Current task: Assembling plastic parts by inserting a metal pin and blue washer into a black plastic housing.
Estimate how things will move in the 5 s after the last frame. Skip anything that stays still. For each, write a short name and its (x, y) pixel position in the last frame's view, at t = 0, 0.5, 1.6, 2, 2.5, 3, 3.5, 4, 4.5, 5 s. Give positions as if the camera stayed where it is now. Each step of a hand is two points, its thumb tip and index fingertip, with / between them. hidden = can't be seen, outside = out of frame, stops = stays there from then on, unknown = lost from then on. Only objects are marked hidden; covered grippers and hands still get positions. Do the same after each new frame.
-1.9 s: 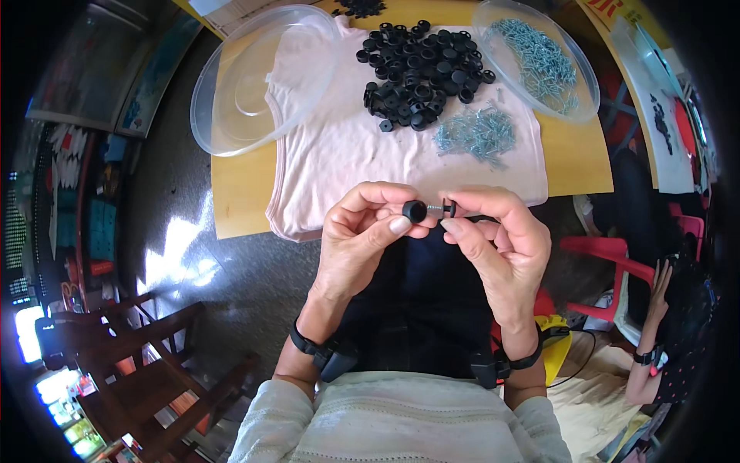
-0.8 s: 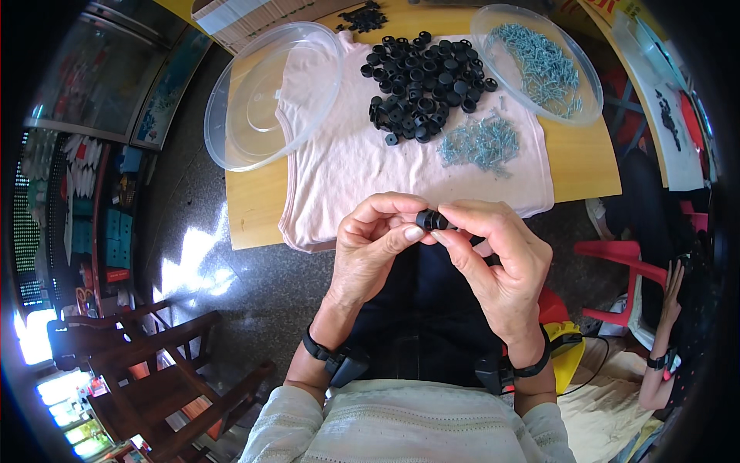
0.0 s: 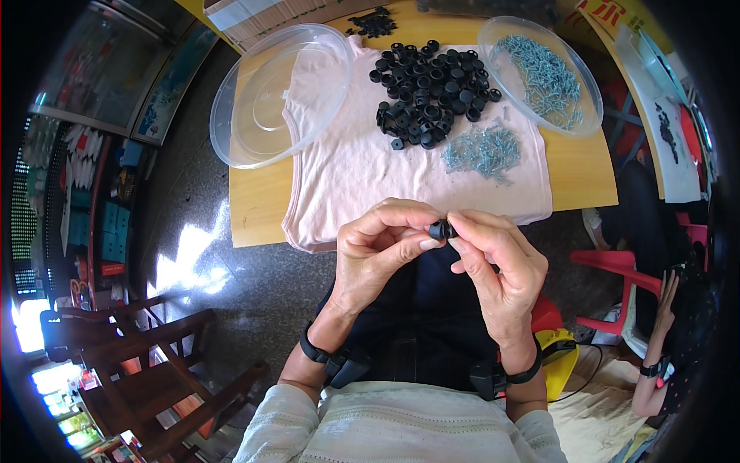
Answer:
black plastic cap: (437, 230) (442, 233) (451, 222) (464, 218) (564, 72) hidden hidden hidden hidden hidden
black plastic insert: (449, 229) (453, 231) (459, 218) (472, 215) (566, 70) hidden hidden hidden hidden hidden
bunch of black plastic parts: (413, 125) (413, 125) (413, 125) (413, 125) (413, 125) (413, 125) (404, 166) (417, 150) (418, 144) (406, 157)
left hand: (427, 245)/(429, 217) (432, 248)/(435, 223) (445, 238)/(440, 219) (457, 236)/(448, 208) (395, 175)/(390, 160) (381, 173)/(383, 153) (371, 164)/(371, 136) (372, 159)/(375, 138) (393, 120)/(395, 106) (387, 137)/(391, 124)
right hand: (455, 244)/(456, 216) (461, 239)/(459, 220) (461, 237)/(468, 211) (465, 239)/(484, 204) (567, 88)/(568, 58) outside (400, 166)/(397, 145) (454, 131)/(450, 120) (448, 119)/(442, 109) (427, 134)/(423, 129)

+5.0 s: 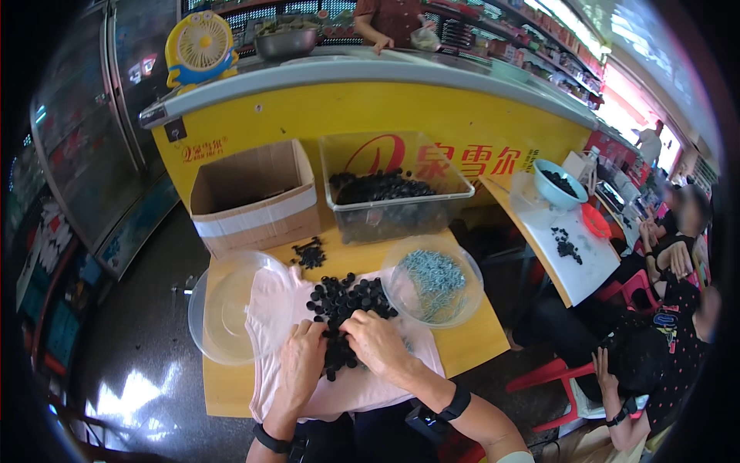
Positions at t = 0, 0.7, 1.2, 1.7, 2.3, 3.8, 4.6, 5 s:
black plastic insert: hidden hidden hidden (376, 380) (368, 390) (385, 392) (375, 407) (372, 405)
metal pin: hidden hidden hidden hidden hidden (379, 396) (368, 410) (367, 406)
left hand: (322, 340)/(324, 331) (324, 350)/(320, 342) (337, 389)/(329, 379) (370, 397)/(360, 364) (358, 399)/(361, 386) (374, 403)/(366, 400) (363, 417)/(359, 412) (363, 414)/(359, 409)
right hand: (350, 336)/(347, 333) (335, 340)/(334, 333) (347, 385)/(339, 385) (387, 382)/(373, 374) (374, 395)/(370, 384) (393, 392)/(384, 387) (383, 408)/(374, 401) (379, 409)/(373, 401)

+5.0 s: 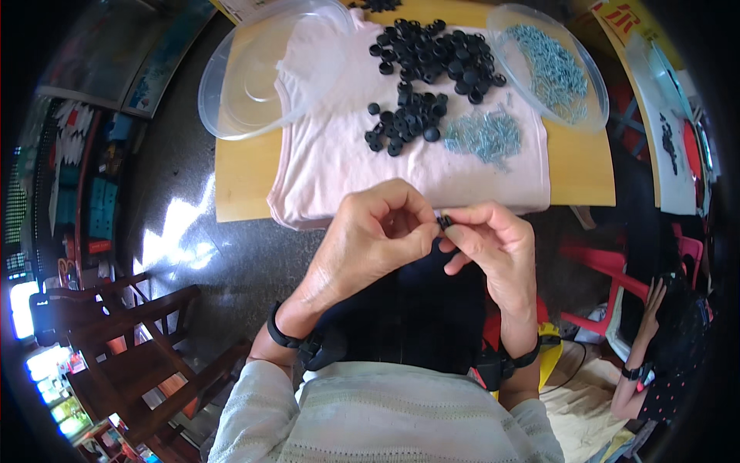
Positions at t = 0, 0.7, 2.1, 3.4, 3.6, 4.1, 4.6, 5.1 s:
black plastic insert: (445, 222) (463, 190) (423, 271) (420, 290) (409, 292) (409, 286) (412, 284) (414, 290)
metal pin: (437, 222) (453, 192) (407, 270) (402, 289) (391, 292) hidden hidden hidden
black plastic cap: hidden hidden (396, 222) (380, 273) (384, 266) (397, 271) (401, 270) (401, 277)
left hand: (428, 233)/(425, 225) (378, 129)/(381, 113) (387, 235)/(395, 201) (363, 290)/(369, 255) (366, 281)/(370, 246) (383, 287)/(380, 253) (389, 286)/(386, 266) (389, 292)/(381, 266)
right hand: (454, 232)/(447, 216) (465, 204)/(468, 188) (425, 285)/(434, 266) (421, 307)/(431, 278) (415, 307)/(424, 284) (415, 297)/(420, 278) (420, 294)/(422, 281) (422, 296)/(426, 286)

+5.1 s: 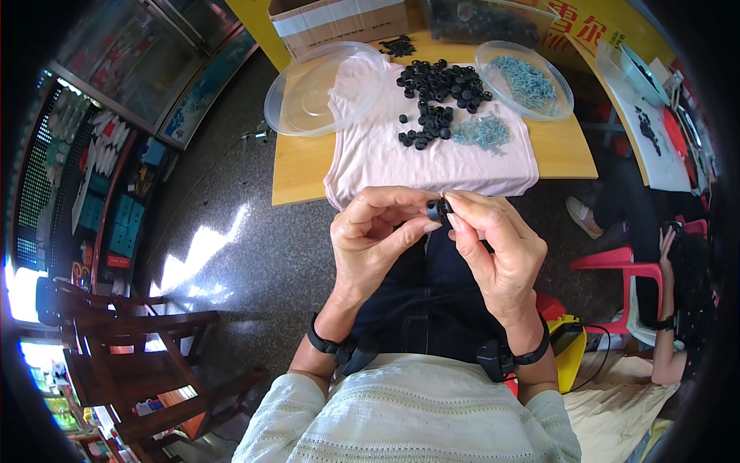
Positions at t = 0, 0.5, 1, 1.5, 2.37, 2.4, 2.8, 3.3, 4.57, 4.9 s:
black plastic insert: (446, 210) (449, 210) (444, 203) (443, 204) (451, 198) (450, 198) (449, 186) (519, 72) hidden hidden
black plastic cap: (435, 210) (441, 212) (437, 206) (438, 205) (446, 200) (445, 200) (445, 188) (517, 73) hidden hidden
left hand: (427, 226)/(420, 200) (433, 230)/(427, 211) (433, 224)/(419, 203) (434, 220)/(419, 203) (441, 215)/(430, 199) (441, 213)/(429, 196) (430, 196)/(427, 189) (390, 145)/(392, 133) (395, 151)/(395, 142) (414, 149)/(418, 137)
right hand: (453, 220)/(455, 199) (454, 219)/(456, 199) (450, 224)/(453, 190) (454, 217)/(456, 188) (453, 216)/(460, 192) (451, 215)/(458, 189) (448, 200)/(453, 175) (516, 82)/(519, 63) (415, 123)/(417, 118) (500, 160)/(495, 145)

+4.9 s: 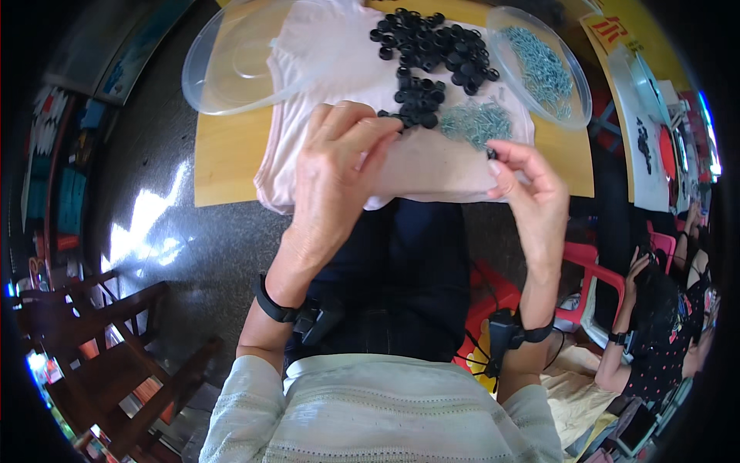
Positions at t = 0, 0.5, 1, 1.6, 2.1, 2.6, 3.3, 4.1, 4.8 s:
black plastic insert: (491, 153) (464, 177) (468, 161) (457, 171) (439, 191) (449, 173) (446, 174) (478, 176) (457, 230)
metal pin: hidden hidden (445, 150) (444, 173) (441, 173) (438, 173) (435, 175) (466, 177) (442, 230)
black plastic cap: hidden hidden hidden hidden hidden hidden hidden (431, 159) (425, 232)
left hand: (382, 137)/(389, 122) (431, 137)/(436, 126) (433, 151)/(430, 143) (428, 186)/(427, 170) (416, 208)/(420, 190) (409, 138)/(416, 118) (411, 146)/(417, 122) (423, 173)/(424, 140) (416, 252)/(423, 218)
right hand: (493, 167)/(491, 146) (466, 188)/(473, 172) (476, 172)/(468, 153) (473, 176)/(452, 161) (448, 200)/(438, 183) (454, 184)/(451, 167) (450, 186)/(446, 167) (477, 190)/(480, 167) (463, 242)/(459, 214)

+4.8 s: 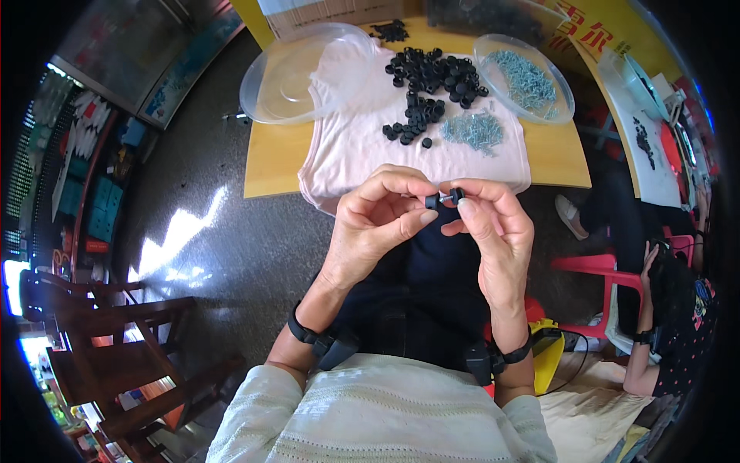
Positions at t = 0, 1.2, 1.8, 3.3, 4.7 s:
black plastic insert: (457, 197) (444, 216) (446, 219) (439, 192) (448, 175)
black plastic cap: (432, 201) (425, 211) (437, 218) (434, 194) (444, 176)
left hand: (427, 221)/(429, 189) (409, 220)/(417, 191) (423, 232)/(427, 215) (433, 209)/(426, 199) (425, 182)/(436, 179)
right hand: (463, 206)/(458, 185) (450, 228)/(458, 206) (454, 229)/(455, 207) (443, 200)/(446, 178) (448, 185)/(452, 158)

